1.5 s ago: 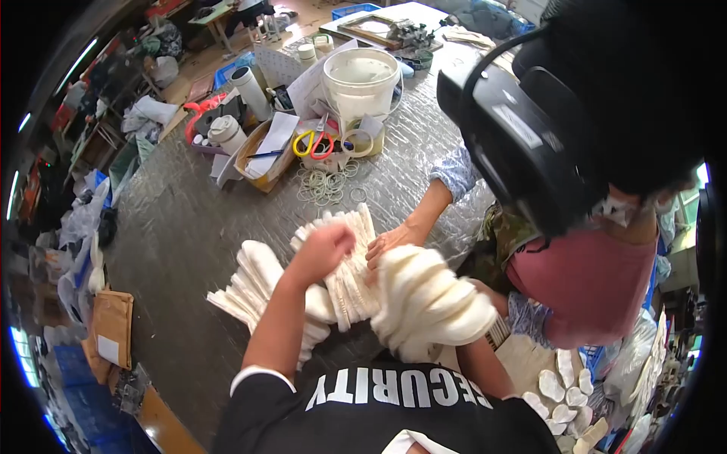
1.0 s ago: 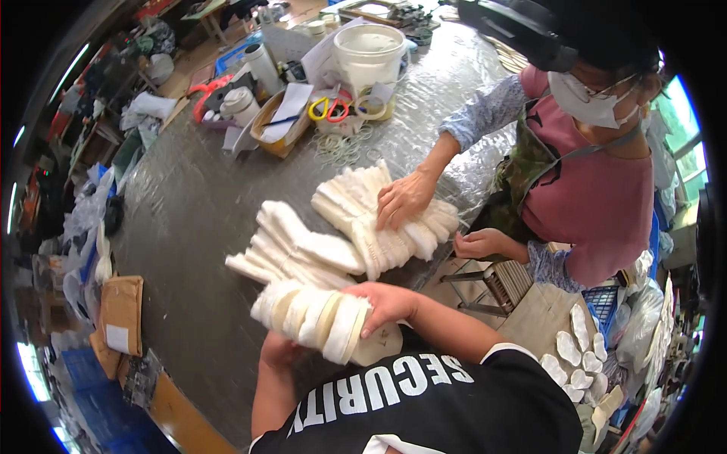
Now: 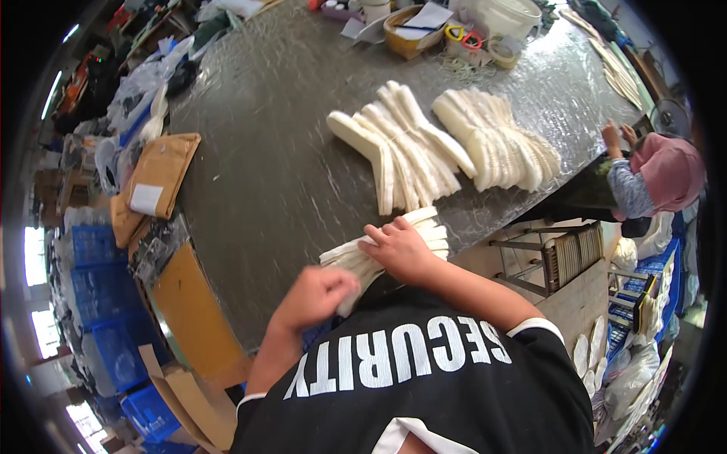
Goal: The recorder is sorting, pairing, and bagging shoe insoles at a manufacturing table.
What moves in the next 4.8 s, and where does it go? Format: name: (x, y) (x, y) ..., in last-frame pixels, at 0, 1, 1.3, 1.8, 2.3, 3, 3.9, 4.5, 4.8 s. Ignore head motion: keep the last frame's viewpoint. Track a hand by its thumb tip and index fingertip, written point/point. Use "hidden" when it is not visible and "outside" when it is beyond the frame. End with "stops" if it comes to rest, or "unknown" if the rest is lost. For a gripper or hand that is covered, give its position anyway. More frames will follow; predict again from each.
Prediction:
small bundle of fluffy white insoles: (384, 255) (389, 256) (389, 249) (329, 262) (311, 261) (311, 261) (311, 261) (311, 261) (320, 263)
fanned bundle of fluffy white insoles: (400, 148) (400, 148) (400, 148) (400, 148) (389, 147) (387, 151) (385, 154) (394, 186) (393, 201)
left hand: (349, 292)/(353, 287) (393, 248)/(393, 228) (400, 275)/(396, 224) (312, 276)/(330, 246) (405, 218)/(410, 193) (400, 220)/(405, 199) (370, 208)/(371, 203) (394, 215)/(378, 200) (308, 262)/(301, 263)
right hand: (384, 263)/(367, 246) (410, 272)/(424, 237) (405, 275)/(427, 231) (431, 217)/(440, 195) (445, 152)/(438, 150) (434, 176)/(433, 155) (419, 198)/(421, 155) (412, 184)/(424, 167) (401, 185)/(408, 162)

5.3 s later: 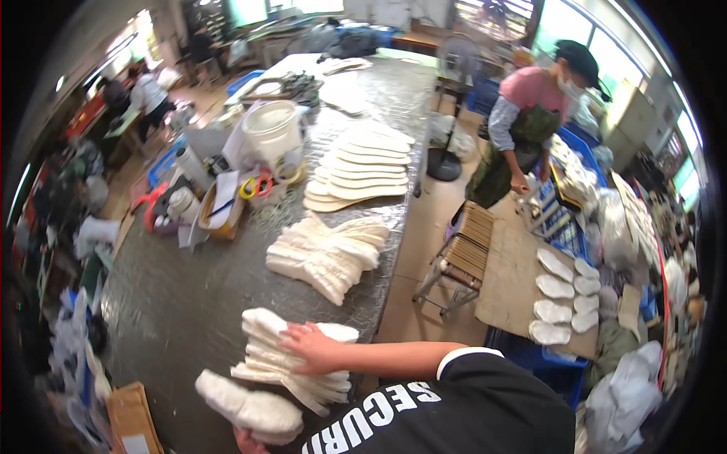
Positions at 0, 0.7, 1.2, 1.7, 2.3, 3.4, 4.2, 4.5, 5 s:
small bundle of fluffy white insoles: (248, 406) (267, 326) (280, 311) (261, 314) (318, 301) stops
fanned bundle of fluffy white insoles: (295, 358) (317, 364) (292, 360) stops
white plastic bag: hidden (607, 298) (607, 298) (607, 298) (607, 298) (613, 298) (640, 302) (642, 302) (569, 305)
left hand: (248, 428)/(239, 409) (251, 335)/(262, 315) (247, 337)/(224, 325) (223, 376)/(211, 371) (268, 295)/(255, 279) (457, 318)/(461, 306) (576, 302)/(569, 303) (617, 299)/(611, 299) (527, 281)/(532, 298)
right hand: (295, 373)/(277, 344) (350, 344)/(331, 306) (439, 326)/(436, 317) (401, 354)/(391, 362) (408, 370)/(402, 372) (598, 306)/(605, 301) (630, 322)/(632, 322) (641, 332)/(641, 328) (568, 313)/(572, 301)

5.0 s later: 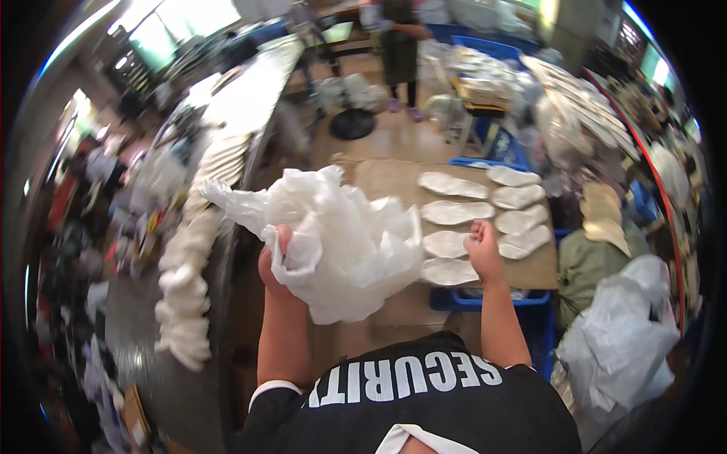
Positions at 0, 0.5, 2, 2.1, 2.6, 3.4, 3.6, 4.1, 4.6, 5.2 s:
fanned bundle of fluffy white insoles: (184, 327) (184, 327) (184, 327) (184, 327) (184, 327) (182, 340) (180, 335) (192, 361) (195, 354) (189, 361)
white plastic bag: (335, 241) (252, 369) (311, 361) (320, 358) (310, 361) (230, 328) (224, 316) (231, 305) (258, 307) (248, 311)
left hand: (271, 229)/(285, 245) (196, 391)/(211, 390) (300, 405)/(273, 412) (307, 406)/(284, 414) (269, 443)/(275, 430) (177, 339)/(176, 354) (186, 315)/(176, 333) (192, 370)/(180, 368) (194, 370)/(178, 361) (192, 368)/(171, 361)
right hand: (458, 241)/(469, 224) (309, 347)/(300, 344) (393, 269)/(394, 277) (393, 259)/(389, 268) (372, 270)/(369, 272) (254, 329)/(253, 324) (245, 334)/(244, 326) (232, 336)/(237, 335) (212, 372)/(218, 358) (211, 365)/(216, 360)

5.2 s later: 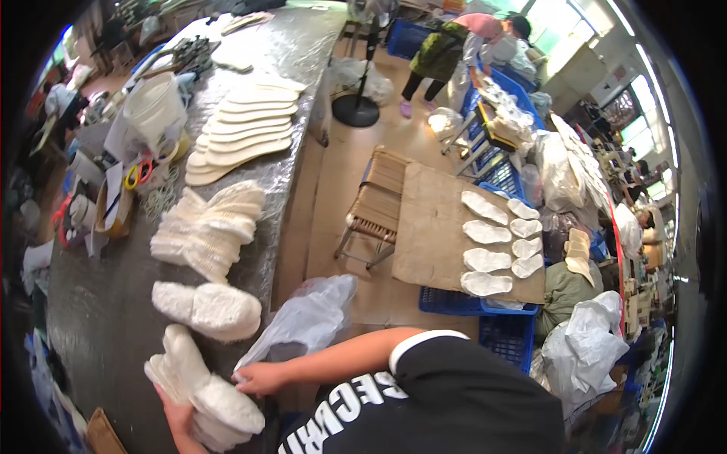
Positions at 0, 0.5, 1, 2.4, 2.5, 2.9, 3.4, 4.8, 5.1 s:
small bundle of fluffy white insoles: (207, 309) (207, 309) (207, 309) (207, 309) (207, 309) (207, 309) (222, 334) (339, 326) hidden
fanned bundle of fluffy white insoles: (204, 388) (210, 394) (276, 441) hidden hidden hidden hidden hidden hidden
white plastic bag: (304, 321) (310, 325) (318, 347) (346, 372) (340, 346) (331, 329) (337, 327) (345, 316) (348, 301)
left hand: (198, 392)/(157, 379) (209, 400)/(167, 384) (292, 442)/(272, 416) (323, 367)/(303, 381) (319, 391)/(301, 404) (190, 318)/(193, 322) (199, 341)/(205, 327) (340, 313)/(331, 319) (356, 318)/(348, 310)
right hand: (237, 390)/(233, 378) (273, 384)/(273, 381) (352, 322)/(335, 313) (392, 331)/(377, 335) (375, 321)/(366, 323) (369, 309)/(362, 305) (371, 318)/(364, 305) (408, 328)/(393, 315) (395, 306)/(387, 292)

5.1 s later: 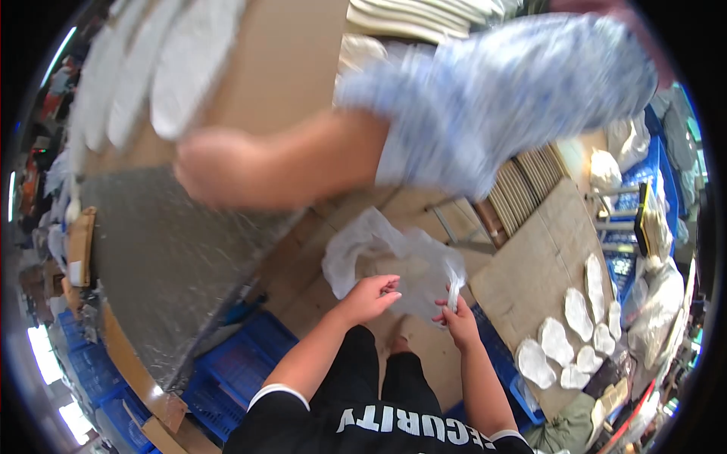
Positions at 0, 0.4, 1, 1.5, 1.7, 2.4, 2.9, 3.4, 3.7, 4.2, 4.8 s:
thick bundle of cream fleece insoles: (361, 54) (361, 54) (279, 133) (353, 338) (382, 337) hidden hidden hidden hidden hidden hidden
white plastic bag: (392, 263) (377, 273) (375, 265) (404, 274) (390, 269) (389, 288) (383, 278) (396, 276) (393, 287) (391, 299) (332, 441)
left hand: (386, 291)/(385, 274) (220, 158)/(220, 165) (229, 111)/(233, 99) (321, 344)/(318, 293) (347, 348)/(357, 314) (373, 326)/(367, 319) (359, 120)/(367, 120) (379, 252)/(376, 254) (338, 287)/(330, 270) (327, 334)/(328, 326) (308, 453)/(307, 447)
right hand: (435, 308)/(439, 285) (412, 292)/(416, 279) (418, 300)/(420, 286) (426, 312)/(431, 284) (428, 326)/(429, 295) (433, 339)/(425, 316) (422, 329)/(425, 304) (420, 330)/(418, 319) (456, 341)/(452, 323) (444, 352)/(440, 339) (436, 435)/(420, 423)

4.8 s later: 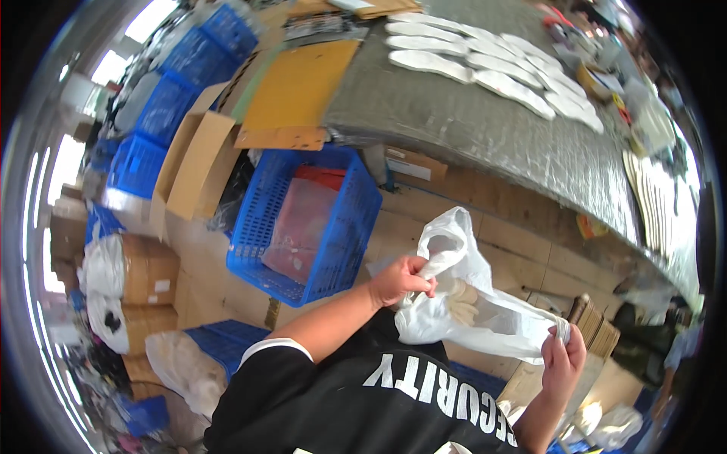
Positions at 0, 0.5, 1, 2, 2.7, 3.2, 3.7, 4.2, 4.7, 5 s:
white plastic bag: (471, 297) (128, 315) (150, 239) (269, 137) hidden hidden hidden hidden hidden hidden
single white insole: (574, 111) (574, 111) (574, 111) (574, 111) (574, 111) (574, 111) (577, 135) (571, 177) (572, 174) (580, 176)
left hand: (422, 288)/(430, 283) (86, 297)/(50, 232) (116, 299)/(98, 258) (201, 153)/(197, 149) (440, 98)/(443, 89) (577, 179)/(580, 174) (562, 142)/(565, 139) (565, 174)/(566, 178) (580, 170)/(585, 173) (619, 210)/(612, 209)

